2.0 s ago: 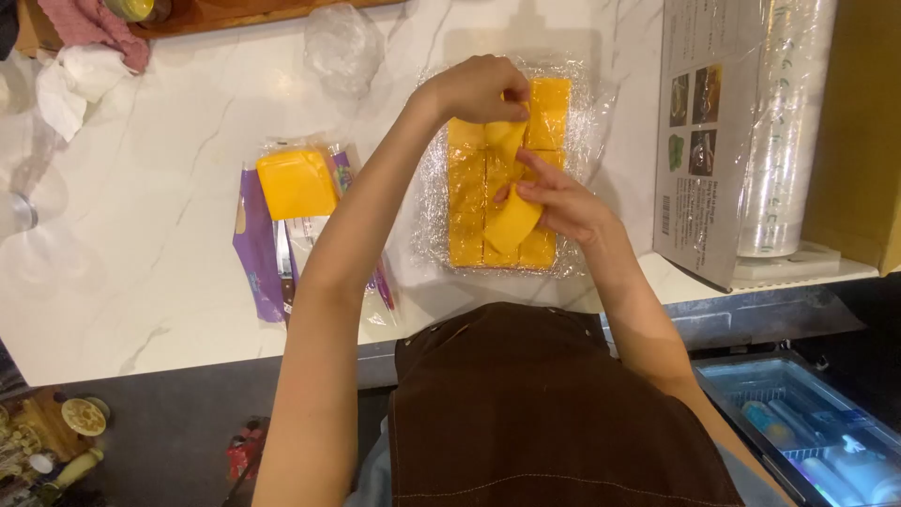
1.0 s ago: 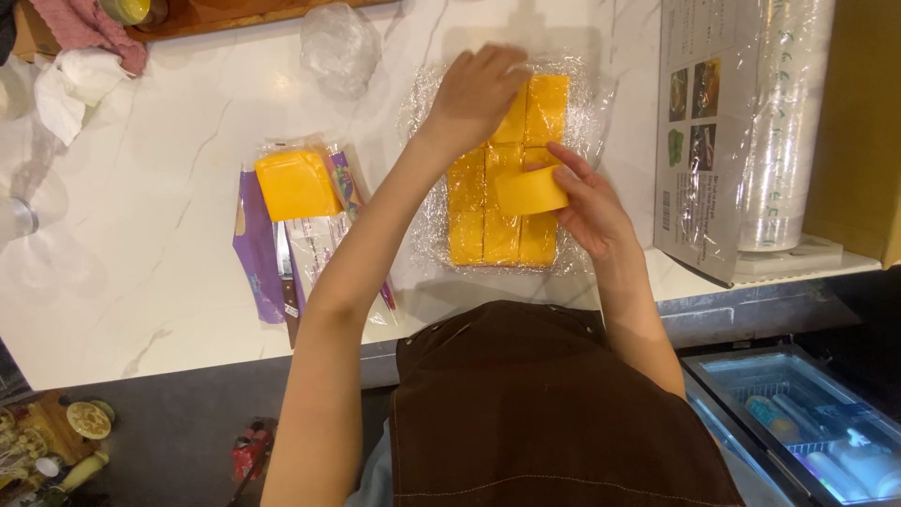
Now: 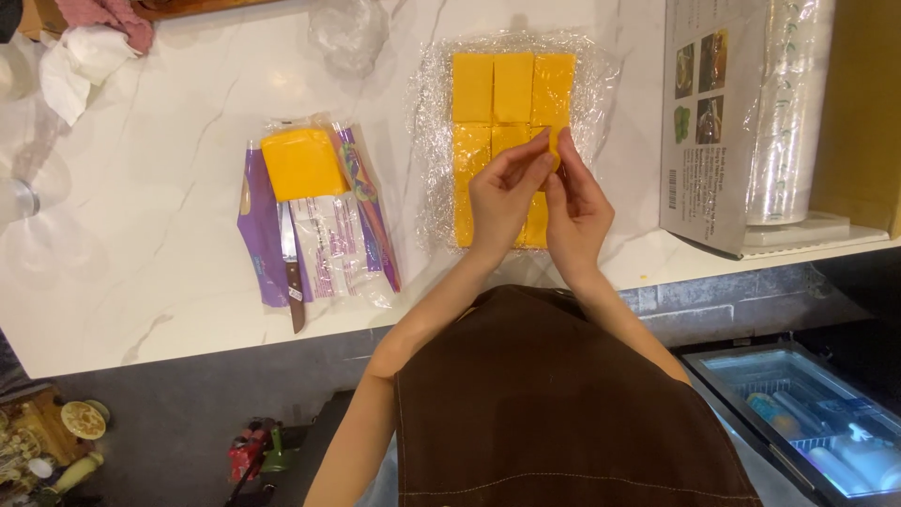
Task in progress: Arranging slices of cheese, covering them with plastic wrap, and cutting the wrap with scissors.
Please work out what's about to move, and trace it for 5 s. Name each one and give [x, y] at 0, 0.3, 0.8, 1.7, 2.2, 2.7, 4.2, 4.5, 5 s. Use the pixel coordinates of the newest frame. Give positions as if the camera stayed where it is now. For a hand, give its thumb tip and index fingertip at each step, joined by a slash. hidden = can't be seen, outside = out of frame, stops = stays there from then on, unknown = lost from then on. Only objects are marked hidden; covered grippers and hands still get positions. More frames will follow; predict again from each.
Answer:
left hand: [544, 163]/[545, 140] [533, 158]/[538, 141] [535, 160]/[541, 144] [538, 164]/[543, 147] [541, 167]/[543, 157] [547, 171]/[546, 156] [542, 165]/[538, 139] [522, 158]/[527, 141] [505, 156]/[517, 146]
right hand: [552, 177]/[561, 140] [549, 178]/[554, 145] [552, 177]/[554, 147] [551, 172]/[556, 153] [554, 172]/[556, 156] [559, 171]/[559, 156] [558, 168]/[573, 145] [536, 171]/[562, 132] [564, 155]/[555, 136]

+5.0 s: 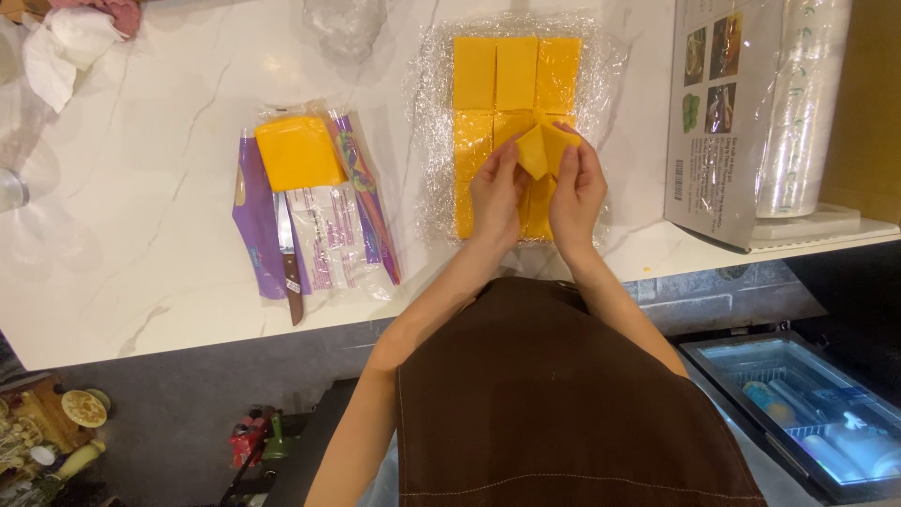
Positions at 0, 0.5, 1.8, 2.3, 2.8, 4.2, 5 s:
small stack of yellow cheese slices: [558, 145] [601, 142] [583, 150] [586, 148] [594, 137] [548, 149] [553, 151]
yellow cheese slice: [531, 152] [514, 110] [551, 75] [553, 72] [565, 84] stops
left hand: [509, 148]/[521, 138] [498, 82]/[504, 67] [561, 46]/[597, 8] [565, 43]/outside [583, 62]/[597, 40] [540, 179]/[538, 154] [547, 185]/[543, 154]
right hand: [570, 148]/[560, 128] [648, 128]/[629, 110] [585, 100]/[563, 94] [588, 100]/[563, 95] [642, 119]/[616, 105] [563, 174]/[557, 152] [571, 173]/[565, 150]

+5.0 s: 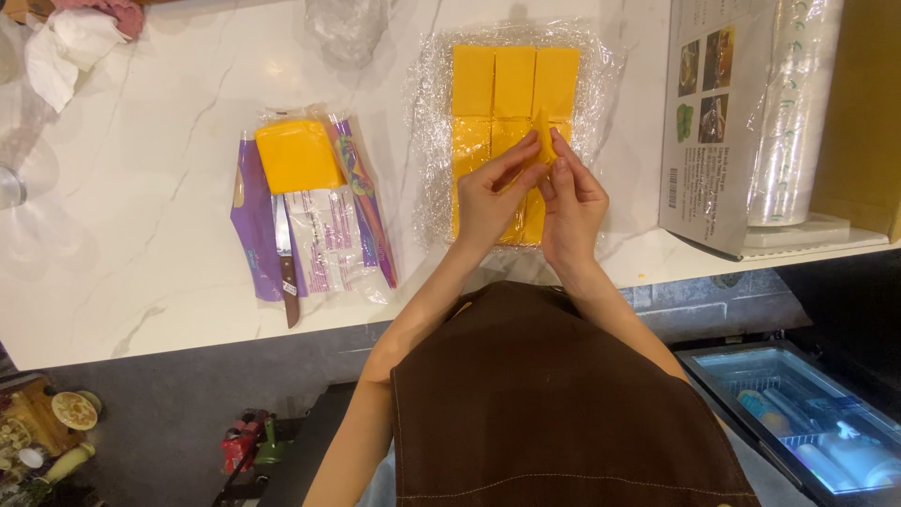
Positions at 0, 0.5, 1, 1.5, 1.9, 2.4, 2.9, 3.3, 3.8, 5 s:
small stack of yellow cheese slices: [545, 139] [540, 139] [551, 143] [553, 140] [551, 141] [555, 144] [555, 144] [555, 147] [574, 142] [491, 226]
yellow cheese slice: hidden hidden hidden hidden hidden hidden hidden hidden [491, 143] [470, 157]
left hand: [538, 173]/[535, 142] [543, 171]/[538, 156] [554, 179]/[544, 145] [546, 174]/[548, 156] [533, 163]/[531, 146] [539, 166]/[542, 148] [528, 157]/[534, 141] [530, 154]/[535, 132] [460, 146]/[468, 148] [478, 137]/[473, 123]
right hand: [562, 162]/[556, 140] [563, 167]/[561, 151] [567, 166]/[591, 140] [556, 173]/[603, 134] [556, 173]/[601, 134] [548, 171]/[593, 134] [557, 162]/[585, 129] [557, 163]/[582, 131] [607, 144]/[622, 117] [503, 199]/[484, 174]

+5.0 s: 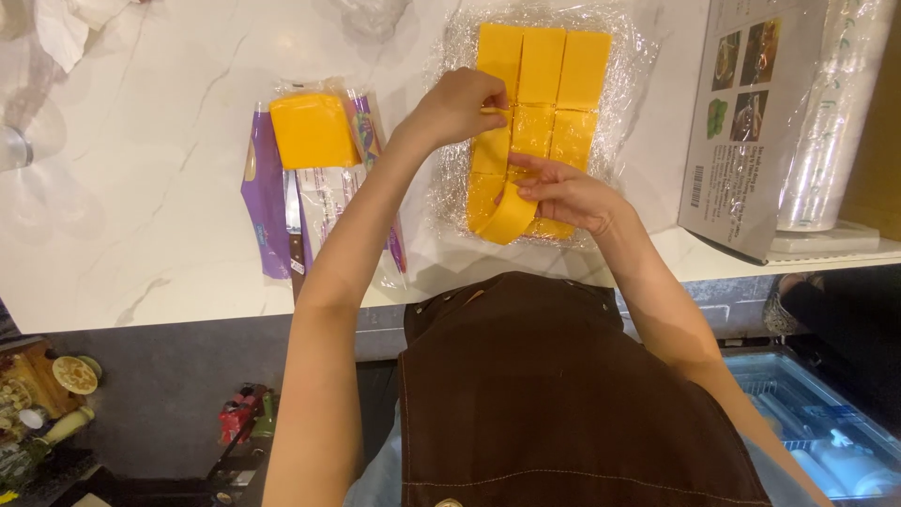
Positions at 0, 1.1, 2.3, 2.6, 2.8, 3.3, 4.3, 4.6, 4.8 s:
small stack of yellow cheese slices: [508, 215] [573, 136] stops
yellow cheese slice: [491, 144] [516, 126] stops
left hand: [501, 123]/[497, 108] [568, 164]/[563, 133] [562, 162]/[566, 141] [561, 164]/[567, 147] [563, 166]/[570, 150] [561, 159]/[569, 150] [553, 154]/[557, 146] [565, 158]/[558, 137] [561, 158]/[563, 141]
right hand: [523, 189]/[504, 162] [573, 167]/[585, 128] [576, 168]/[579, 148] [579, 169]/[578, 150] [582, 169]/[581, 150] [591, 165]/[618, 139] [575, 157]/[593, 128] [575, 155]/[581, 130] [576, 155]/[580, 130]

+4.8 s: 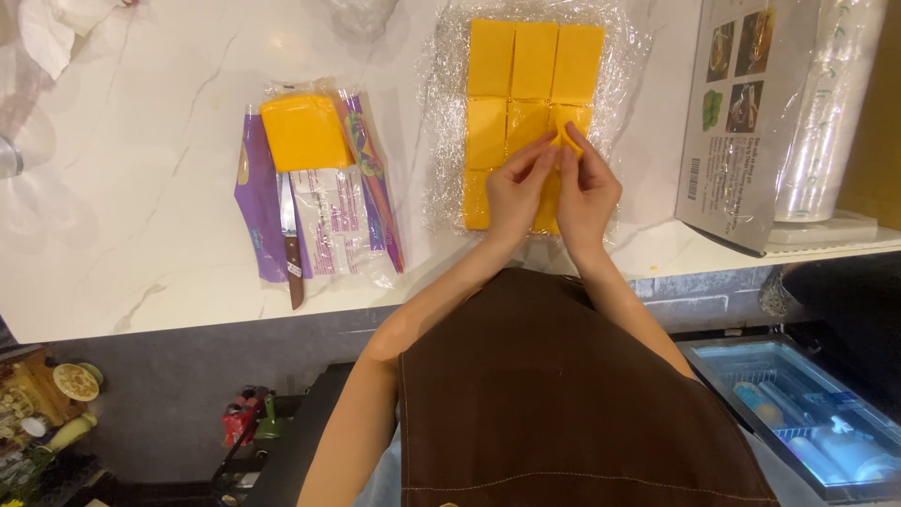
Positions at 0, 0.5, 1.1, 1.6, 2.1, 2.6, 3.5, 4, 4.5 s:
small stack of yellow cheese slices: [567, 137] [602, 149] [544, 234] [545, 217] [543, 227] [598, 143] [590, 139] stops
left hand: [552, 155]/[554, 137] [506, 123]/[513, 123] [551, 142]/[548, 128] [544, 119]/[541, 109] [544, 114]/[540, 89] [585, 167]/[584, 135] [575, 164]/[581, 140] stops
right hand: [567, 152]/[571, 126] [635, 140]/[642, 113] [543, 207]/[531, 190] [541, 177]/[523, 170] [540, 188]/[513, 180] [604, 165]/[614, 128] [588, 166]/[600, 131] [594, 167]/[597, 135] [595, 167]/[598, 134]

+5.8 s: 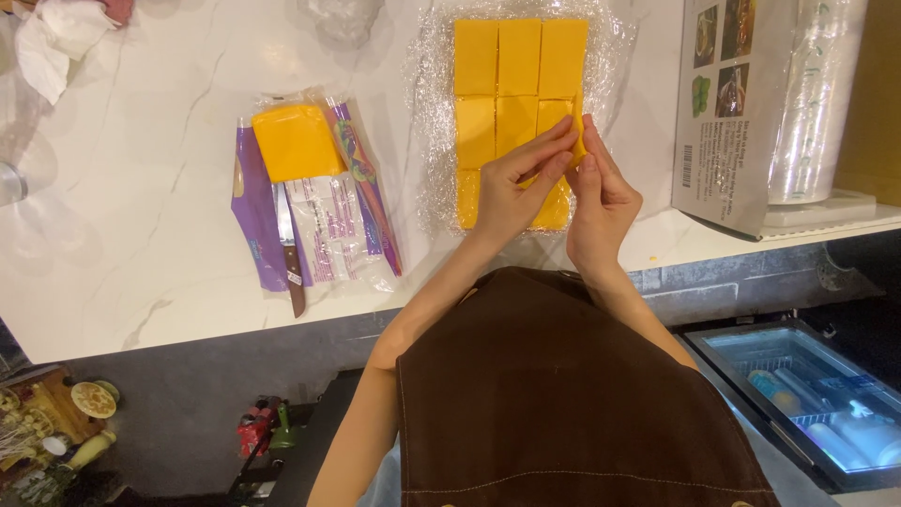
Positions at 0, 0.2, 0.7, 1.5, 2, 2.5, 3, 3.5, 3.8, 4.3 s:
small stack of yellow cheese slices: [577, 135] [577, 135] [577, 135] [577, 130] [573, 133] [569, 140] [568, 136] [582, 138] [576, 157] [575, 160]
left hand: [567, 164]/[571, 137] [570, 172]/[573, 135] [567, 169]/[573, 137] [569, 166]/[567, 139] [567, 162]/[567, 143] [558, 154]/[559, 142] [558, 158]/[560, 140] [564, 153]/[566, 145] [556, 151]/[562, 146] [563, 163]/[562, 153]
right hand: [589, 159]/[585, 127] [592, 159]/[586, 127] [590, 160]/[588, 131] [584, 162]/[584, 132] [585, 160]/[587, 130] [576, 158]/[578, 136] [573, 157]/[579, 138] [579, 162]/[590, 137] [588, 160]/[580, 148] [593, 160]/[581, 150]

